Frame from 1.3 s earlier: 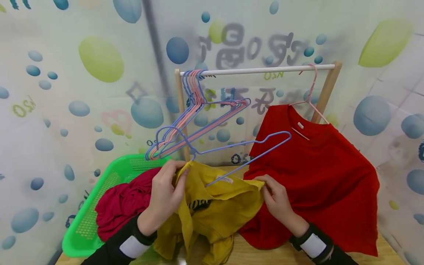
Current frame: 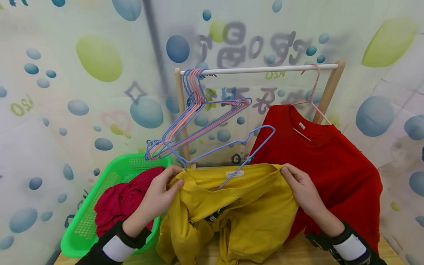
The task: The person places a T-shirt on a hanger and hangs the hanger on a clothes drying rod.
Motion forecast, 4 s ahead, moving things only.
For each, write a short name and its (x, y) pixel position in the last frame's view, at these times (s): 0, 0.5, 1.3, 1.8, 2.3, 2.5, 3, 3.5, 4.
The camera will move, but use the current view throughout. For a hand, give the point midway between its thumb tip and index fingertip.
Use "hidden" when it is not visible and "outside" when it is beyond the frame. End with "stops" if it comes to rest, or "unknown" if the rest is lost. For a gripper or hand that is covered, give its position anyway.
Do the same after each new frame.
yellow printed T-shirt: (229, 210) (231, 212) (236, 216) (238, 218) (237, 218) stops
blue wire hanger: (209, 163) (210, 167) (206, 180) (207, 183) (209, 185) (209, 185) (216, 186) stops
left hand: (190, 176) (191, 184) (189, 193) (193, 195) (202, 196) (205, 196) (213, 193) stops
right hand: (285, 173) (286, 174) (293, 176) (293, 176) (289, 177) (287, 177) (283, 184) (277, 186) (271, 189)

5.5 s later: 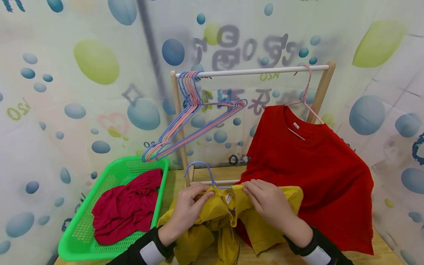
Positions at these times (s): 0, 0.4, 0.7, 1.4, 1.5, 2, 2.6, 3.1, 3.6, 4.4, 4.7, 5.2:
yellow printed T-shirt: (227, 219) (227, 219) (228, 219) (230, 219) (230, 218) (231, 216) (227, 213) (228, 211) (227, 212) (225, 211) (224, 212) (220, 212)
blue wire hanger: (217, 187) (219, 188) (222, 189) (228, 190) (232, 189) (244, 187) (251, 185) (256, 182) stops
left hand: (220, 192) (222, 194) (225, 195) (232, 196) (234, 195) (228, 184) (191, 206) (186, 196) (183, 184) (182, 195) (183, 207) (177, 190)
right hand: (247, 190) (245, 192) (243, 193) (242, 193) (245, 192) (257, 189) (264, 186) (269, 184) stops

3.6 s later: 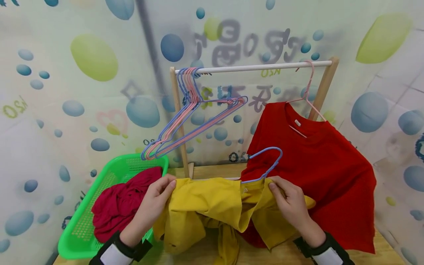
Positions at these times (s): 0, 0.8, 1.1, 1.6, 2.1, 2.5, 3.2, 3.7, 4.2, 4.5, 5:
blue wire hanger: (260, 182) (257, 179) (257, 180) (258, 180) (263, 178) (267, 176) (251, 181) (240, 183) (228, 179) (217, 172) (211, 171)
left hand: (183, 183) (182, 194) (183, 206) (177, 189) (185, 181) (184, 187) (204, 189) (198, 199) (189, 194) (178, 190) (173, 188)
right hand: (273, 183) (270, 181) (271, 182) (273, 182) (279, 181) (282, 180) (266, 184) (260, 186) (276, 187) (289, 187) (312, 184)

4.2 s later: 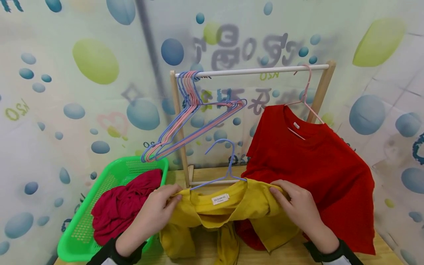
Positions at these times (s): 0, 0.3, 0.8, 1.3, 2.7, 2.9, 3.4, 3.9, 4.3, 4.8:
yellow printed T-shirt: (227, 217) (228, 212) (232, 212) (230, 209) (223, 217) (223, 213) (228, 210) (229, 208) (226, 213) (227, 217)
blue wire hanger: (228, 180) (216, 174) (210, 173) (204, 171) (229, 181) (240, 175) (254, 172) (261, 166) (243, 172) (230, 178)
left hand: (188, 196) (178, 192) (173, 190) (170, 189) (188, 188) (178, 184) (170, 187) (171, 194) (182, 181) (196, 193)
right hand: (275, 189) (288, 189) (311, 186) (308, 194) (275, 192) (284, 189) (301, 182) (304, 180) (288, 183) (275, 187)

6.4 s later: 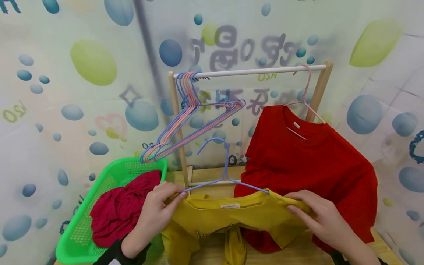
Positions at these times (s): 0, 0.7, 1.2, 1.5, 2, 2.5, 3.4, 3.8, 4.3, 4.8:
yellow printed T-shirt: (231, 220) (232, 220) (235, 205) (241, 196) (251, 183) (261, 175) (264, 172) (263, 173) (264, 175) (266, 179)
blue wire hanger: (225, 183) (236, 185) (252, 167) (264, 155) (296, 137) (310, 126) (287, 103) (282, 102) (281, 103) (280, 111)
left hand: (193, 195) (195, 192) (205, 212) (208, 216) (210, 214) (205, 211) (203, 210) (201, 210) stops
right hand: (292, 204) (289, 206) (306, 201) (313, 196) (331, 187) (336, 177) (312, 142) (309, 137) (308, 137) (307, 140)

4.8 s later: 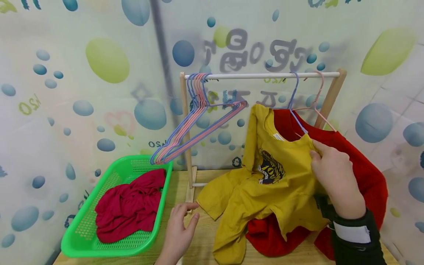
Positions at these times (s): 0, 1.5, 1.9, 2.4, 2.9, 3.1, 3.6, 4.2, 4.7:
yellow printed T-shirt: (273, 183) (290, 179) stops
blue wire hanger: hidden (205, 120) (205, 120) (206, 120) (209, 121) (211, 121) (220, 121) (235, 137) (254, 170)
left hand: (204, 211) (201, 208) (201, 208) (200, 208) (199, 207) stops
right hand: (316, 146) (220, 136) (196, 133) (185, 134) (194, 128) (200, 125) (211, 123) (228, 151) (253, 177)

